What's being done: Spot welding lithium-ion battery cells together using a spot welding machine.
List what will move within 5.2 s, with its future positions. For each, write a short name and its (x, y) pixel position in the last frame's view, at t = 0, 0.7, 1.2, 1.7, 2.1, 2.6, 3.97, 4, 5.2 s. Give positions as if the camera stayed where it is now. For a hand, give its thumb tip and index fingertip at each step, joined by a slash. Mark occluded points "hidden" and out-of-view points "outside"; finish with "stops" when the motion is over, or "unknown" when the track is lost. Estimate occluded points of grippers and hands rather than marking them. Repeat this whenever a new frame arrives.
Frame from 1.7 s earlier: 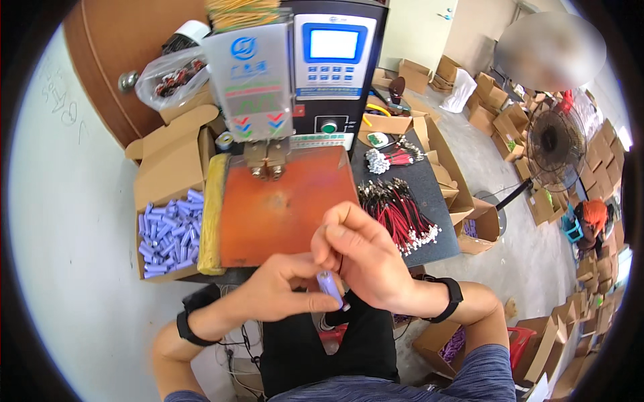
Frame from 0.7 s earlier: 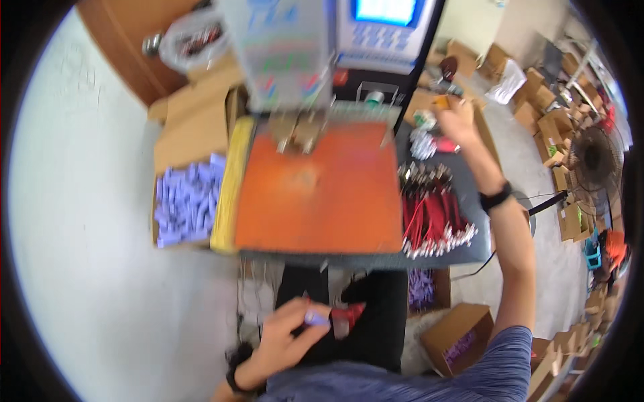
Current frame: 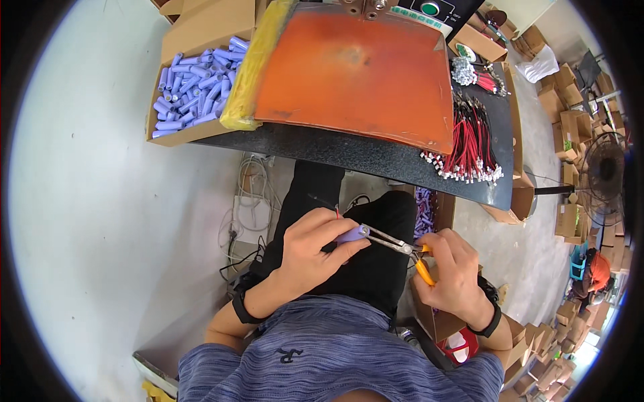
purple battery cell: (352, 234) (351, 237) (356, 236) (347, 233) (309, 242) (339, 240) (364, 43) stops
red and black wire lead: (335, 210) (330, 209) (336, 206) (327, 204) (323, 250) (330, 217) hidden hidden (380, 37)
yellow-handled pliers: (408, 250) (402, 258) (419, 248) (492, 227) (486, 25) (474, 23) (481, 15) stops
left hand: (362, 243)/(354, 225) (360, 244)/(352, 227) (365, 243)/(356, 229) (357, 241)/(350, 227) (317, 252)/(313, 253) (348, 252)/(353, 247) (361, 59)/(359, 52) (361, 60)/(359, 53) (359, 58)/(354, 50)
right hand: (426, 268)/(426, 242) (409, 277)/(414, 249) (417, 272)/(414, 262) (476, 235)/(479, 207) (477, 25)/(498, 30) (472, 30)/(487, 28) (391, 35)/(391, 36) (390, 35)/(390, 37) (377, 40)/(383, 40)

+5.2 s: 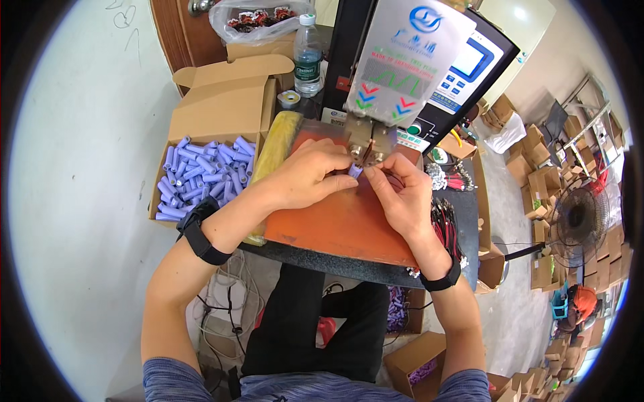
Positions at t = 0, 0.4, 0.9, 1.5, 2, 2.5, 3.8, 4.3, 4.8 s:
purple battery cell: (355, 171) (344, 149) (349, 169) (354, 171) (354, 171) (354, 173) (362, 170) (361, 170) (463, 294)
red and black wire lead: (370, 168) (369, 173) (367, 180) (368, 175) (367, 173) (367, 174) (375, 172) (379, 167) (481, 292)
purple battery cell: hidden hidden hidden hidden hidden hidden (177, 177) (207, 168) (281, 188)
left hand: (352, 187)/(347, 177) (347, 165)/(344, 157) (351, 184)/(345, 171) (356, 186)/(341, 174) (356, 185)/(344, 174) (356, 186)/(344, 174) (169, 182)/(176, 173) (193, 162)/(212, 155) (260, 178)/(285, 177)
right hand: (368, 172)/(373, 170) (375, 183)/(381, 161) (379, 173)/(381, 170) (376, 177)/(380, 176) (373, 177)/(378, 176) (374, 177)/(379, 176) (383, 167)/(387, 166) (385, 166)/(386, 165) (481, 293)/(481, 296)

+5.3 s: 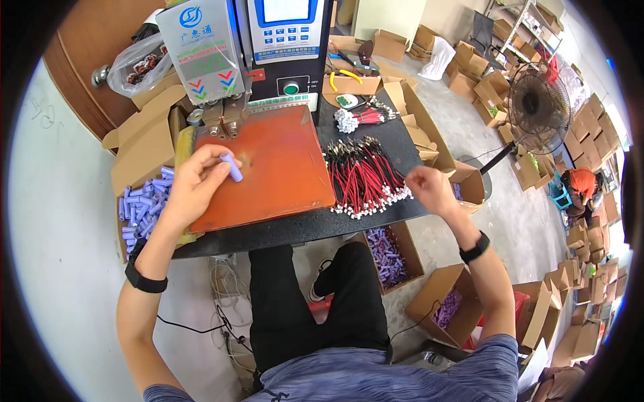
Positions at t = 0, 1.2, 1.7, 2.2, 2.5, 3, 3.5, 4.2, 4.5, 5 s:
purple battery cell: (232, 168) (244, 158) (246, 159) (248, 156) (245, 158) (246, 153) (247, 150) (246, 152) (248, 151) (234, 152)
red and black wire lead: hidden (396, 146) (405, 156) (419, 143) (385, 125) (262, 131) (259, 141) (257, 145) (256, 144) (253, 138)
left hand: (227, 165)/(232, 157) (239, 156)/(243, 150) (242, 159)/(246, 151) (244, 158)/(248, 148) (242, 161)/(246, 151) (245, 160)/(244, 147) (245, 158)/(244, 145) (243, 157)/(243, 150) (243, 158)/(244, 147) (237, 151)/(234, 144)
right hand: (409, 183)/(411, 182) (392, 136)/(394, 140) (399, 146)/(400, 145) (423, 137)/(425, 137) (386, 128)/(387, 126) (266, 134)/(264, 133) (264, 144)/(263, 139) (261, 144)/(261, 141) (260, 145)/(261, 141) (267, 139)/(267, 133)

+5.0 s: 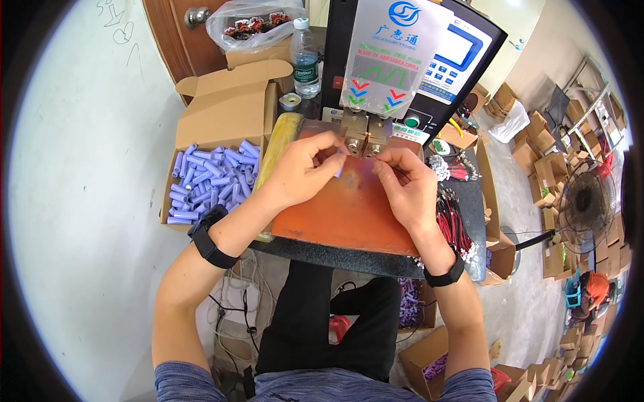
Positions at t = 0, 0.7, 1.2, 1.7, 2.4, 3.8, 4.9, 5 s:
purple battery cell: (339, 164) (355, 168) (354, 164) (355, 165) (358, 166) (394, 136) (391, 152) (384, 152)
left hand: (344, 164)/(342, 155) (353, 180)/(353, 164) (352, 177)/(353, 159) (350, 177)/(354, 160) (199, 174)/(205, 152) (211, 174)/(218, 148) (213, 175)/(217, 161) (208, 173)/(222, 148)
right hand: (378, 166)/(380, 159) (374, 168)/(376, 164) (370, 169)/(374, 165) (370, 169)/(375, 165) (375, 160)/(380, 159) (409, 138)/(408, 136) (403, 149)/(403, 152) (399, 148)/(399, 150)

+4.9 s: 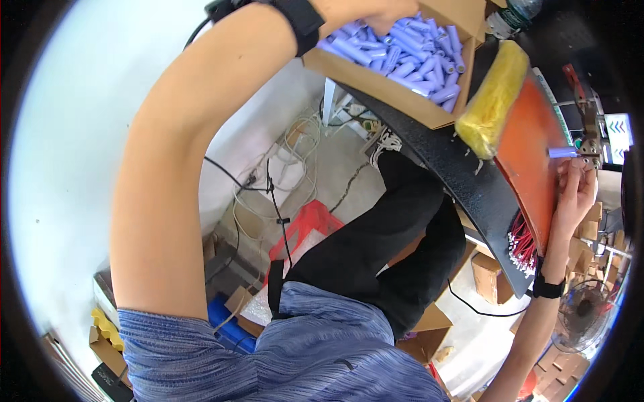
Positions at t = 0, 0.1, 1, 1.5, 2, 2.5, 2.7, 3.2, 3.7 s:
purple battery cell: (562, 153) (559, 148) (552, 151) (550, 150) (550, 150) (560, 152) (566, 166) (524, 304) hidden
red and black wire lead: hidden hidden (562, 156) (561, 155) (561, 155) (566, 155) (573, 174) (531, 305) hidden
bunch of purple battery cells: hidden hidden (381, 11) outside (529, 62) (544, 139) (544, 138) (542, 135) (542, 130)
left hand: (377, 28)/(387, 18) (374, 23)/(405, 10) (385, 27)/(397, 10) outside (545, 70)/(537, 63) (541, 166)/(548, 151) (544, 165)/(550, 150) (544, 161)/(547, 146) (541, 152)/(544, 140)
right hand: (574, 161)/(569, 161) (573, 158)/(570, 158) (565, 158)/(565, 163) (563, 157)/(563, 162) (562, 156)/(562, 160) (566, 158)/(567, 161) (571, 178)/(573, 181) (526, 310)/(527, 311) (544, 256)/(544, 254)

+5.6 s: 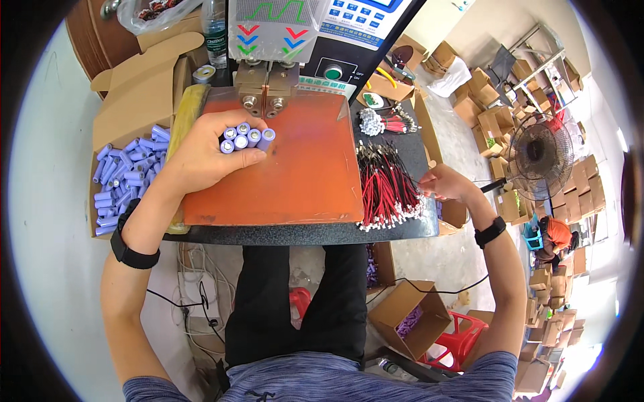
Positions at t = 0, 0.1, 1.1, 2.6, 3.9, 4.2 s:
red and black wire lead: (423, 189) (423, 189) (429, 188) (310, 129) (290, 125) (286, 127)
right hand: (420, 181)/(421, 189) (422, 185)/(424, 192) (437, 182)/(433, 184) (318, 134)/(316, 130) (297, 124)/(298, 116) (295, 121)/(294, 117)

